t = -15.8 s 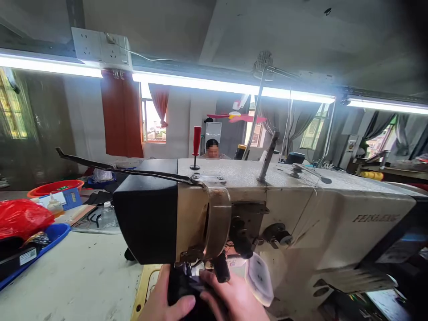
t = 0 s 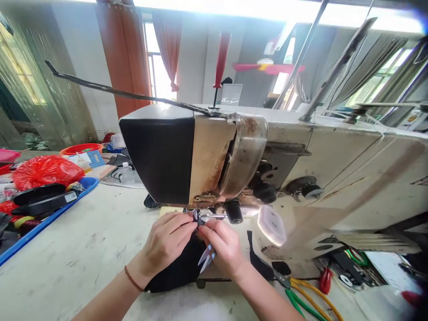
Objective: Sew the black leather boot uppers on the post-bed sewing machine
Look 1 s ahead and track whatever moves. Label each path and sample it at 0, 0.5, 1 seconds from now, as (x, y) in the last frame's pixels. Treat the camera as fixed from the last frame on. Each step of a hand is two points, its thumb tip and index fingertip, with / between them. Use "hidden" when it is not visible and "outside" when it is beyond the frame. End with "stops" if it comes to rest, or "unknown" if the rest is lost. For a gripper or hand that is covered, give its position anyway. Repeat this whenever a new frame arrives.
right hand: (205, 230)/(198, 228) (206, 230)/(200, 222) (248, 214)/(241, 228)

